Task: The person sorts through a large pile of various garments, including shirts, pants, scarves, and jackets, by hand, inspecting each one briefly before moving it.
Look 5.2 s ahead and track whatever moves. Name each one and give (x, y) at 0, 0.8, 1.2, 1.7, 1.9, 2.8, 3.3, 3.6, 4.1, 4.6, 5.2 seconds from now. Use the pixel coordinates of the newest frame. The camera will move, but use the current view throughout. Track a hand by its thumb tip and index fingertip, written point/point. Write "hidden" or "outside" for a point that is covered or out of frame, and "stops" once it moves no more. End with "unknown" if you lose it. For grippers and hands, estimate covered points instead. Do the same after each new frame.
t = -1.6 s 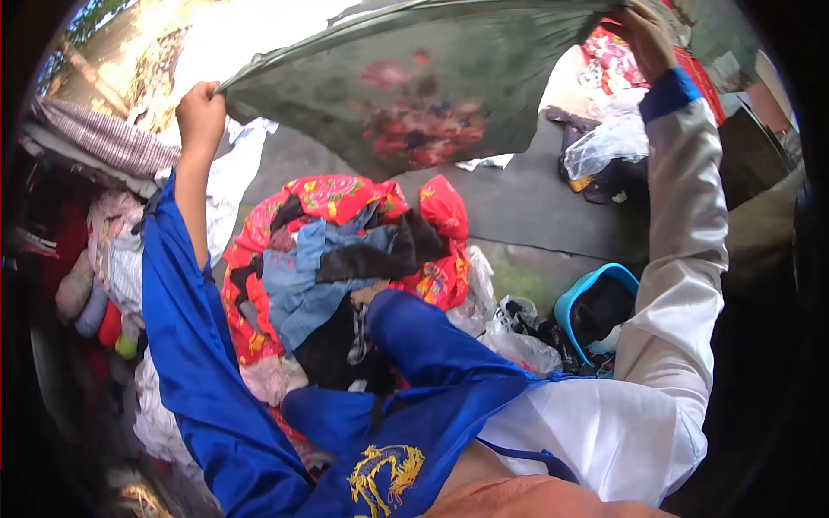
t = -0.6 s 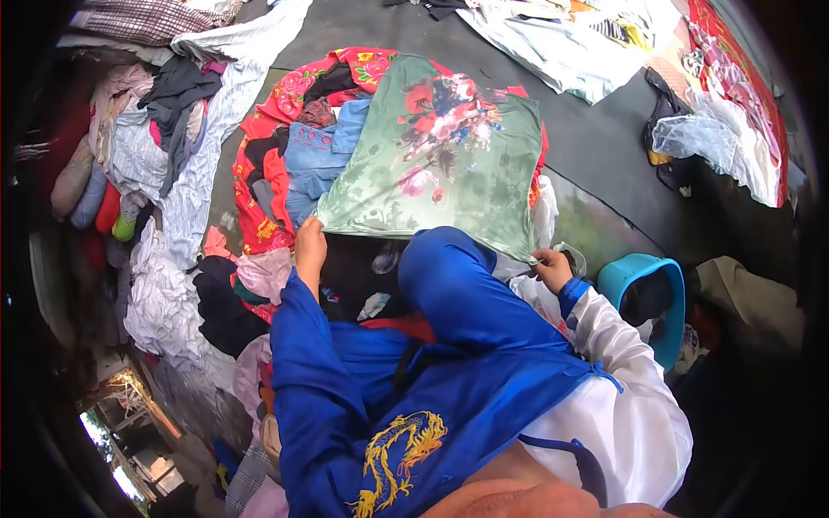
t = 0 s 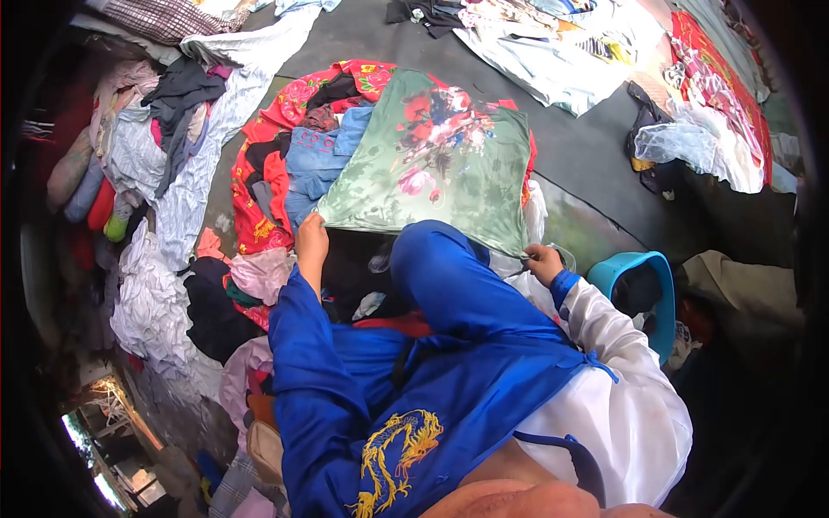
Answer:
green floral shirt: (434, 166) (375, 198) (274, 264) (286, 221) (290, 217) (310, 249) (340, 173) (312, 213) (329, 259) (377, 81) outside
black pants: (430, 158) (430, 158) (430, 158) (430, 158) (430, 158) (430, 158) (430, 158) (430, 158) (430, 158) (430, 158) (413, 158)
left hand: (319, 227)/(321, 221) (274, 266)/(271, 260) (204, 321)/(196, 317) (198, 319)/(189, 316) (201, 312)/(193, 309) (328, 266)/(317, 247) (311, 259)/(314, 251) (268, 261)/(267, 244) (320, 282)/(319, 265) (288, 260)/(286, 254) (287, 252)/(283, 249)
right hand: (526, 261)/(523, 256) (487, 176)/(478, 166) (338, 185)/(327, 177) (363, 75)/(360, 70) (360, 92)/(352, 85) (326, 265)/(321, 254) (357, 91)/(349, 89) (371, 99)/(362, 92) (352, 291)/(347, 274) (464, 31)/(455, 20) (428, 154)/(431, 151)

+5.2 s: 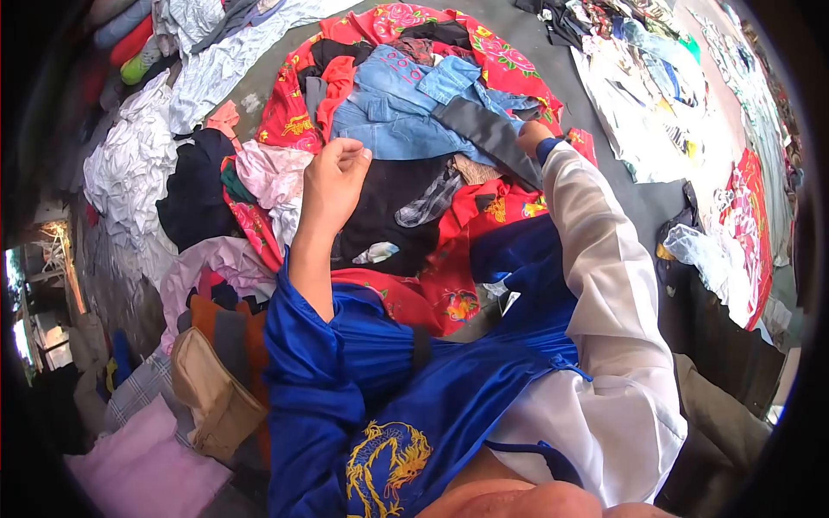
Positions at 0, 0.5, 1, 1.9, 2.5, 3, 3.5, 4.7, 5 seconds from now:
black pants: (490, 135) (466, 118) (505, 60) (363, 197) (387, 125) (398, 122) (289, 190) (220, 384) (220, 384)
left hand: (366, 153)/(358, 148) (360, 161)/(350, 156) (391, 176)/(374, 152) (315, 187)/(328, 168) (236, 167)/(294, 130) (301, 166)/(312, 161) (164, 248)/(171, 232) (325, 183)/(329, 178) (367, 175)/(363, 172)
right hand: (520, 140)/(522, 139) (483, 143)/(487, 138) unknown

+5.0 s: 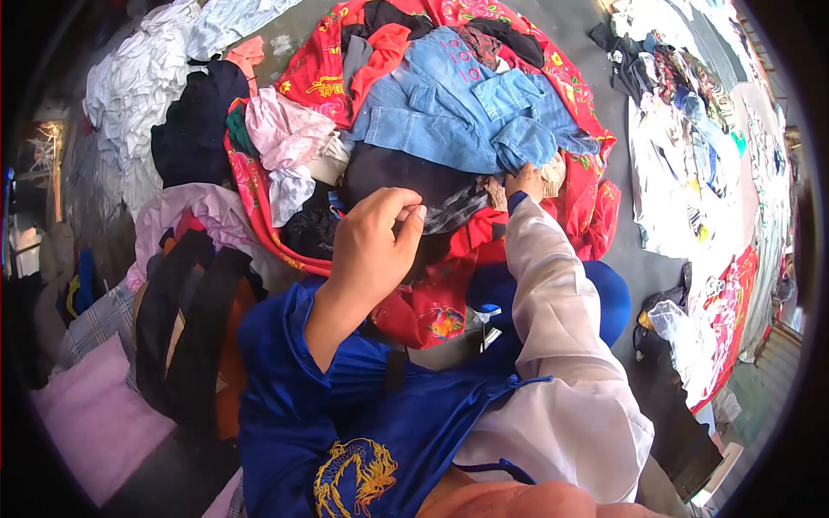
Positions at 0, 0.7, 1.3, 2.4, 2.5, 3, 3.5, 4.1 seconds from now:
light blue hooded denim jacket: (460, 110) (500, 83) (466, 261) (370, 382) (372, 386) (440, 190) (423, 205) (433, 181)
left hand: (421, 209)/(415, 202) (404, 204)/(382, 171) (298, 162)/(319, 147) (299, 237)/(312, 231) (297, 237)/(312, 227) (101, 278)/(95, 248) (285, 146)/(275, 126) (349, 219)/(320, 218)

